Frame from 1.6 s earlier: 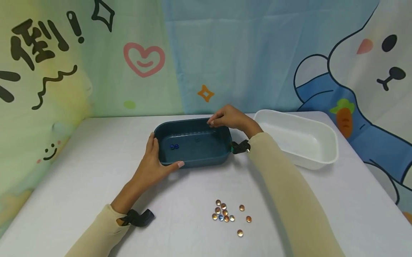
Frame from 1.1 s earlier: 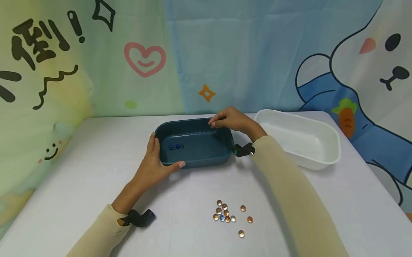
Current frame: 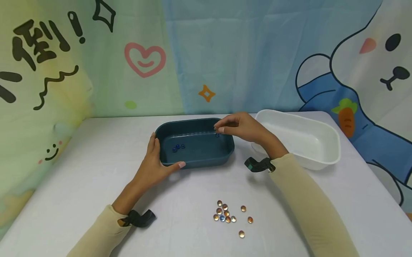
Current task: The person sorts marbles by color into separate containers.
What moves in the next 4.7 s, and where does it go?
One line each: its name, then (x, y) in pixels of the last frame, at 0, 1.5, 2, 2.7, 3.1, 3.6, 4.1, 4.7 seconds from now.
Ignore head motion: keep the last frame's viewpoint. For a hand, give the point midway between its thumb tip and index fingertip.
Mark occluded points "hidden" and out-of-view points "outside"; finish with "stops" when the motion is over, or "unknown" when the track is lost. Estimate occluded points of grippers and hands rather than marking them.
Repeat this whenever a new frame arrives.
right hand: (222, 129) (223, 186) (224, 204) (225, 215) (222, 222) stops

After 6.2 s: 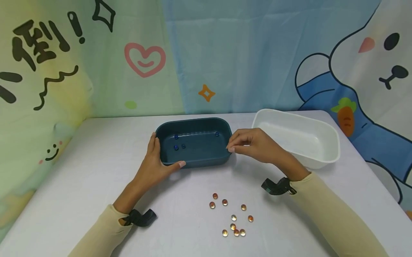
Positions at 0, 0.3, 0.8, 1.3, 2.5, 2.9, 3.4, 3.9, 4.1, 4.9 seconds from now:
right hand: (233, 150) (232, 142) (226, 130) (225, 121) (219, 118) (220, 117) (221, 121) (237, 128) (250, 129) (324, 122)

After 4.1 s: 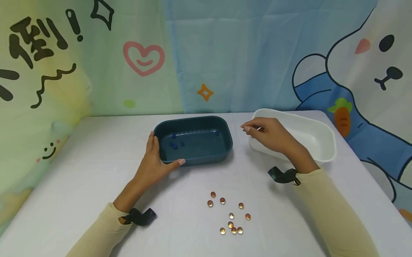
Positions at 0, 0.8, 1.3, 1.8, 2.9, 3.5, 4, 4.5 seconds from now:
white plastic tray: (296, 137) (296, 137) (292, 138) (290, 139) (280, 152) stops
right hand: (248, 128) (321, 122) (321, 140) (320, 141) (311, 151) stops

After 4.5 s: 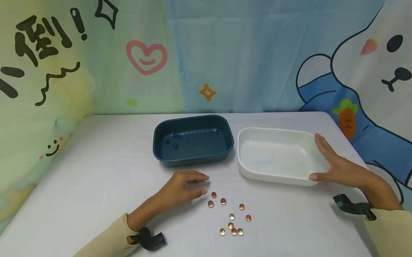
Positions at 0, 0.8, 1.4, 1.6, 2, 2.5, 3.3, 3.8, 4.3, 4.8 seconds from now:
orange glass marble: (214, 195) (214, 194) hidden hidden hidden (225, 189) (246, 164) (261, 165) (279, 165) (301, 165)
left hand: (212, 183) (221, 193) (222, 197) (222, 194) (221, 191) (230, 186) (250, 162) (254, 154) (256, 145) (257, 141)

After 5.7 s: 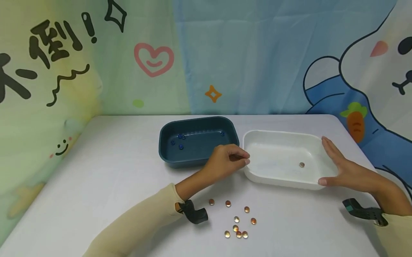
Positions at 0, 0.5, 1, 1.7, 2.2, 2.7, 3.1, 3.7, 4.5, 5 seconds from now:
orange glass marble: (211, 202) (211, 202) (211, 202) (211, 202) (211, 202) (212, 200) (212, 199) (231, 193) (256, 171) (255, 160)
left hand: (252, 158) (244, 174) (231, 191) (220, 201) (222, 200) (221, 201) (220, 197) (238, 192) (262, 171) (262, 161)

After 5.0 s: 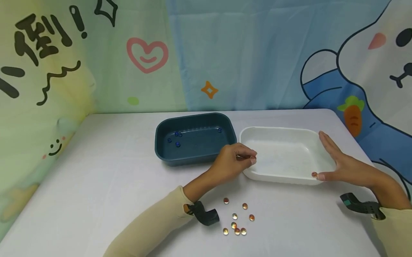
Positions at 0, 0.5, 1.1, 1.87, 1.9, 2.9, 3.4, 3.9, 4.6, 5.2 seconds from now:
orange glass marble: (253, 157) (251, 149) (251, 141) (253, 138) (253, 138) (298, 152) stops
left hand: (259, 158) (256, 149) (257, 141) (258, 137) (258, 137) (263, 152) (266, 165) (256, 174) (241, 186) (234, 196)

